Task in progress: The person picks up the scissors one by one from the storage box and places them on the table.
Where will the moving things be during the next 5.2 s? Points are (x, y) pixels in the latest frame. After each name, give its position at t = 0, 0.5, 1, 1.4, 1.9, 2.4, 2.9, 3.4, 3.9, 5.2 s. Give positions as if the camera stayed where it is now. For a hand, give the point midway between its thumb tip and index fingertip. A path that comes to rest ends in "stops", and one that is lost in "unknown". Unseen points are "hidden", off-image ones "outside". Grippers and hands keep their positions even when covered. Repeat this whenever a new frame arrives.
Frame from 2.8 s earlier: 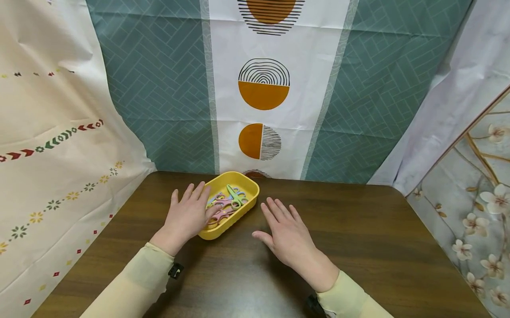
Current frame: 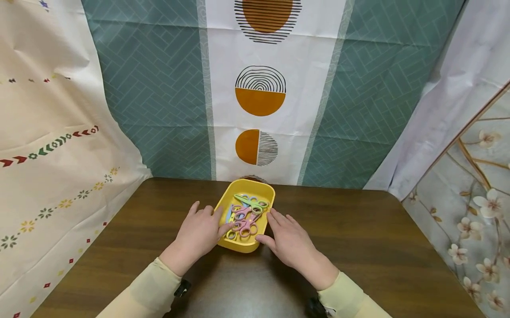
yellow storage box: (245, 216) (256, 217) (262, 217) stops
left hand: (224, 219) (235, 226) (241, 233) (241, 232) stops
right hand: (260, 226) (276, 224) (284, 225) (285, 224) (284, 224) (285, 224) (285, 224) (285, 224) (278, 215) (264, 208)

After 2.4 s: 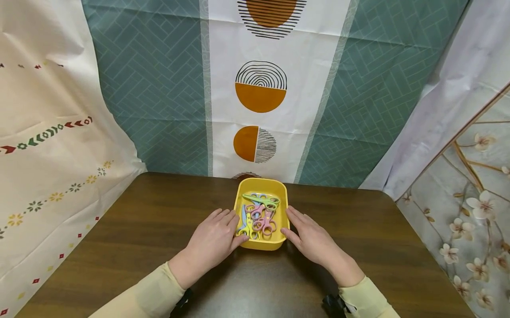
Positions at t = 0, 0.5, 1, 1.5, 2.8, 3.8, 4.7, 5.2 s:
right hand: (282, 222) (283, 222) (283, 221) (276, 213) (261, 206) (262, 207) (262, 211) (262, 212)

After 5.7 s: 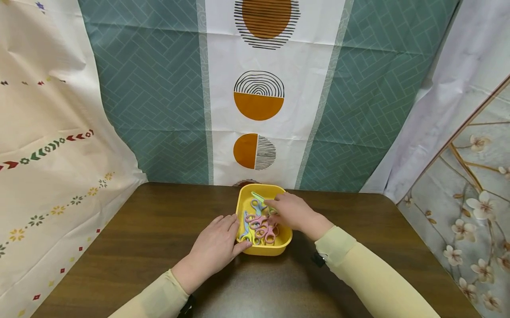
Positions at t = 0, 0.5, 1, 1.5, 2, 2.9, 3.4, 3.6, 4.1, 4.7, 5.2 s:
green scissors: (263, 201) (272, 194) (289, 197) (307, 203) (315, 209) (316, 214) (317, 215) (317, 216) (317, 217) (317, 216) (326, 214)
right hand: (265, 212) (272, 206) (288, 208) (306, 213) (313, 219) (315, 226) (314, 227) (313, 231) (313, 239) (313, 240) (320, 237)

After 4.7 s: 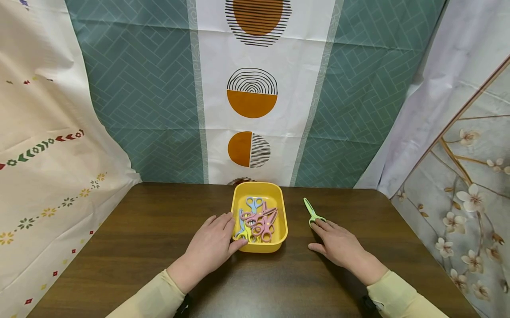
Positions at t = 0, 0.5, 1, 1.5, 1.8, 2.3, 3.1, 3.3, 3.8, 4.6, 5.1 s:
green scissors: (312, 213) (321, 211) (335, 211) (357, 209) (365, 208) (374, 206) (379, 206) stops
right hand: (308, 237) (315, 233) (327, 229) (346, 225) (354, 225) (362, 223) (369, 220) (370, 221) (372, 220) (373, 219) (372, 215)

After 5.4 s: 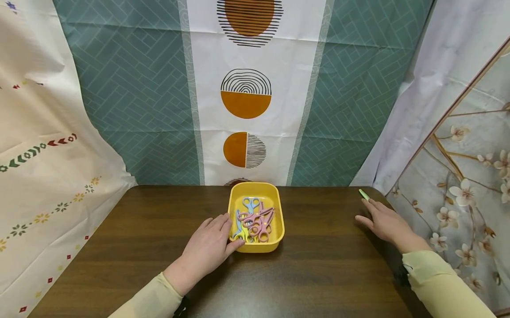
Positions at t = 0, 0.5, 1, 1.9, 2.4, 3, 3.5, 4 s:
right hand: (358, 210) (332, 208) (309, 209) (271, 215) (255, 221) (253, 234) stops

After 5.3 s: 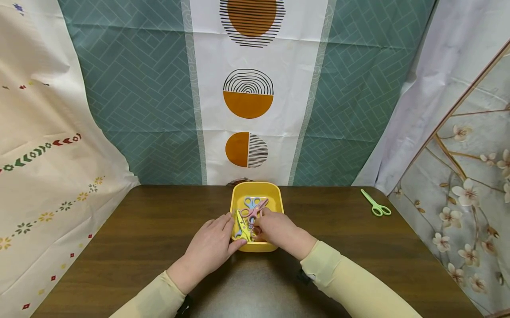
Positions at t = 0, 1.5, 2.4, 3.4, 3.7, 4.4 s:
pink scissors: (258, 221) (257, 215) (269, 207) (295, 199) (301, 201) (305, 209)
right hand: (255, 237) (257, 223) (270, 212) (294, 201) (301, 204) (306, 211)

